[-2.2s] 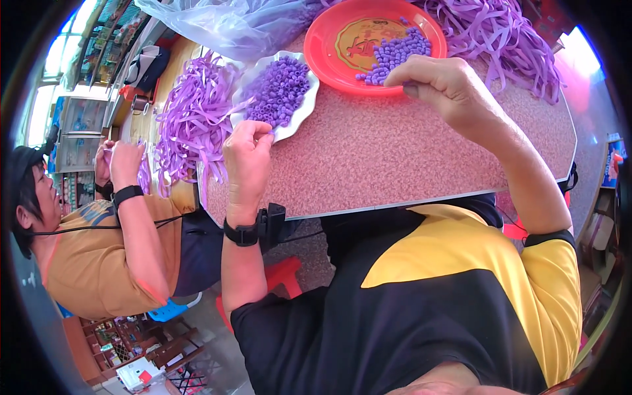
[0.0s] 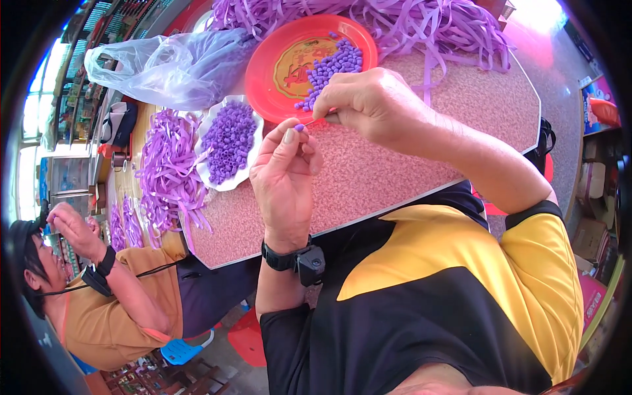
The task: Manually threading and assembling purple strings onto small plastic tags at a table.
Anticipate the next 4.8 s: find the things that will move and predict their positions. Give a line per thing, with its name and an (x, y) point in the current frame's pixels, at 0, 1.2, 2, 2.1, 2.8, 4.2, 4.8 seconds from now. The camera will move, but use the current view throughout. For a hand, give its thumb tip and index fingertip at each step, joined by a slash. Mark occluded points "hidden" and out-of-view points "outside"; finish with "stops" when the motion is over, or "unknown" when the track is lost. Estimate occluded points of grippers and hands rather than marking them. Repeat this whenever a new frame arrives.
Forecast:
thin metal threading needle: (314, 121) (396, 16) (366, 74) (364, 76) (367, 88) (373, 95) hidden
small purple bead: (299, 127) hidden (354, 87) (353, 87) (358, 93) hidden hidden
purple ribbon strand: hidden (421, 86) (375, 96) (374, 96) (373, 103) (370, 92) (367, 42)
left hand: (286, 131)/(294, 118) (402, 92)/(401, 90) (344, 87)/(352, 77) (344, 88)/(352, 78) (346, 93)/(355, 90) (373, 104)/(366, 96) (320, 69)/(317, 72)
right hand: (336, 114)/(326, 109) (421, 30)/(406, 16) (387, 69)/(376, 64) (388, 71)/(376, 66) (391, 81)/(381, 76) (391, 90)/(387, 85) (440, 56)/(436, 49)

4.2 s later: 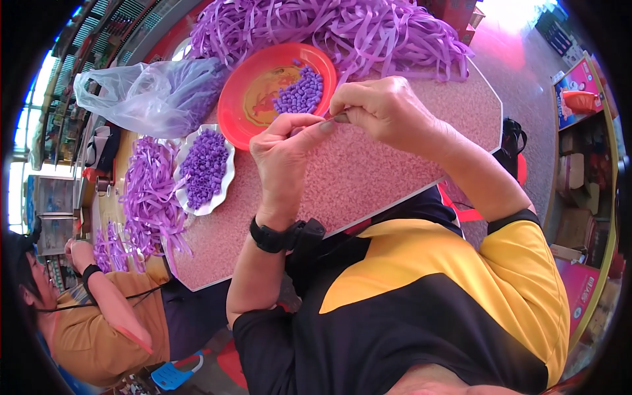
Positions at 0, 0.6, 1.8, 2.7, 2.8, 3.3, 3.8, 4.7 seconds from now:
purple ribbon strand: (327, 117) (322, 69) (188, 64) (73, 136) (107, 141) hidden hidden hidden
left hand: (330, 128)/(324, 120) (279, 99)/(277, 102) (113, 91)/(110, 93) (73, 134)/(73, 132) (88, 113)/(85, 118) (109, 158)/(106, 146) (232, 152)/(231, 148) (260, 121)/(260, 105)
right hand: (347, 112)/(343, 108) (394, 74)/(390, 68) (350, 31)/(349, 32) (354, 50)/(353, 49) (349, 78)/(345, 75) (346, 129)/(336, 126) (328, 90)/(317, 86) (318, 102)/(313, 96)

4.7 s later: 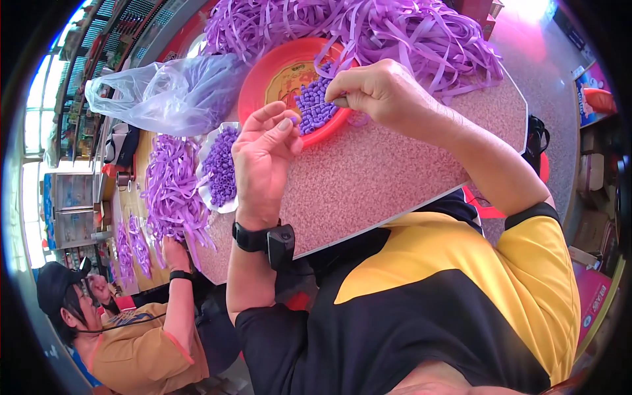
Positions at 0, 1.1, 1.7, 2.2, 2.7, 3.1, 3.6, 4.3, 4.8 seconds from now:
thin metal threading needle: hidden (321, 125) (326, 112) (324, 118) (323, 124) (325, 130) (311, 148) stops
small purple bead: hidden hidden hidden hidden hidden hidden (265, 172) (291, 153) (295, 151)
left hand: (282, 121)/(281, 105) (306, 132)/(297, 119) (253, 178)/(243, 169) (254, 199)/(243, 189) (238, 191)/(237, 186) (238, 183)/(235, 181) (253, 172)/(262, 170) (276, 156)/(289, 150) (281, 155)/(290, 149)
right hand: (342, 101)/(336, 95) (350, 116)/(336, 113) (337, 112)/(318, 106) (339, 119)/(327, 117) (337, 125)/(332, 119) (339, 132)/(336, 127) (346, 134)/(328, 131) stops

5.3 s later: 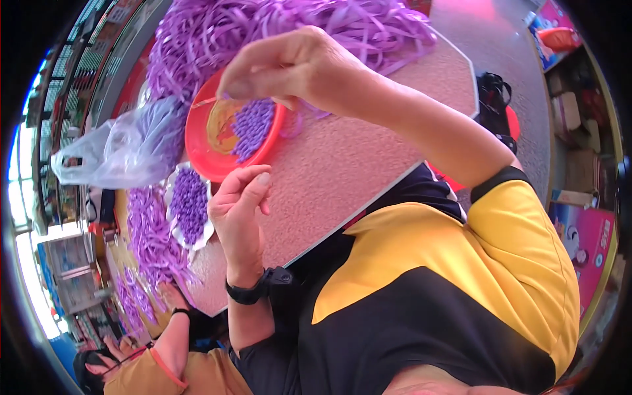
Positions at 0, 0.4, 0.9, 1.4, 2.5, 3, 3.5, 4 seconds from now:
thin metal threading needle: (207, 101) hidden hidden hidden (237, 87) (242, 129) (243, 104) (243, 133)
small purple bead: (225, 96) hidden hidden hidden hidden (262, 121) (266, 102) (264, 124)
purple ribbon strand: hidden hidden (304, 85) (282, 68) (272, 180) (237, 149) (241, 154) (263, 160)
left hand: (260, 173)/(263, 166) (306, 120)/(300, 109) (291, 112)/(292, 113) (251, 107)/(258, 93) (242, 179)/(246, 177) (228, 162)/(231, 154) (226, 168)/(228, 164) (250, 174)/(249, 170)
right hand: (236, 94)/(225, 95) (318, 86)/(308, 80) (362, 95)/(357, 88) (356, 81)/(355, 78) (254, 102)/(256, 97) (258, 141)/(262, 134) (261, 122)/(259, 118) (263, 135)/(264, 131)

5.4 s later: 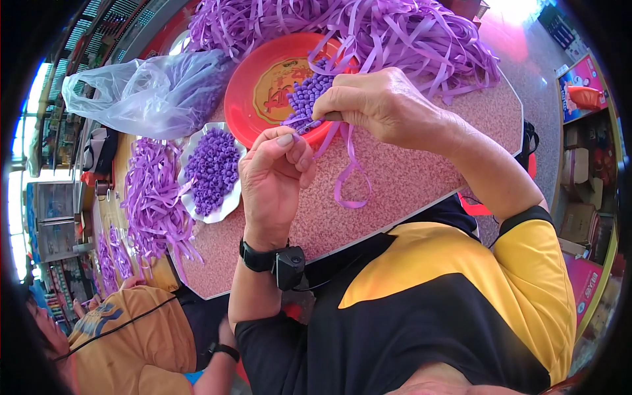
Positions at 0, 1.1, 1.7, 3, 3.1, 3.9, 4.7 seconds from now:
thin metal threading needle: (309, 124) (312, 132) (315, 138) hidden hidden hidden hidden
purple ribbon strand: (325, 141) (324, 143) (318, 146) (325, 135) (324, 135) (318, 136) (319, 111)
left hand: (282, 138)/(290, 139) (290, 143)/(292, 137) (289, 143)/(290, 135) (306, 142)/(306, 137) (306, 143)/(306, 139) (302, 135)/(300, 126) (298, 129)/(290, 128)
right hand: (333, 120)/(323, 111) (334, 123)/(329, 120) (337, 135)/(338, 134) (341, 133)/(346, 134) (343, 137)/(345, 135) (339, 114)/(329, 111) (357, 91)/(345, 86)

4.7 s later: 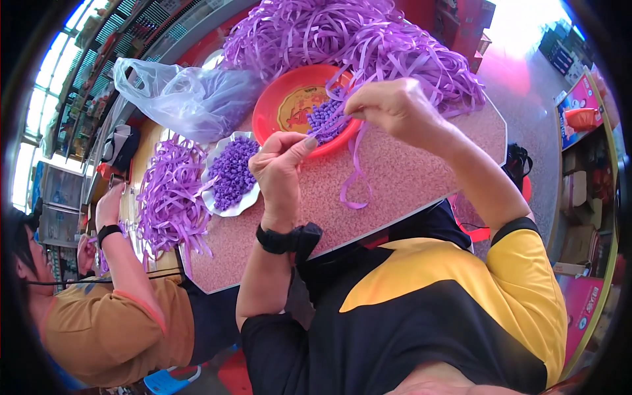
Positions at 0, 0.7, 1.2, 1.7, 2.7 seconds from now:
purple ribbon strand: (331, 126) (291, 122) (253, 200) (238, 206) hidden
left hand: (313, 140)/(307, 139) (236, 113)/(235, 117) (168, 159)/(168, 162) (171, 191)/(171, 189) (199, 149)/(196, 151)
right hand: (361, 112)/(352, 108) (506, 37)/(493, 26) (384, 53)/(371, 50) (365, 51)/(357, 53) (319, 85)/(310, 77)

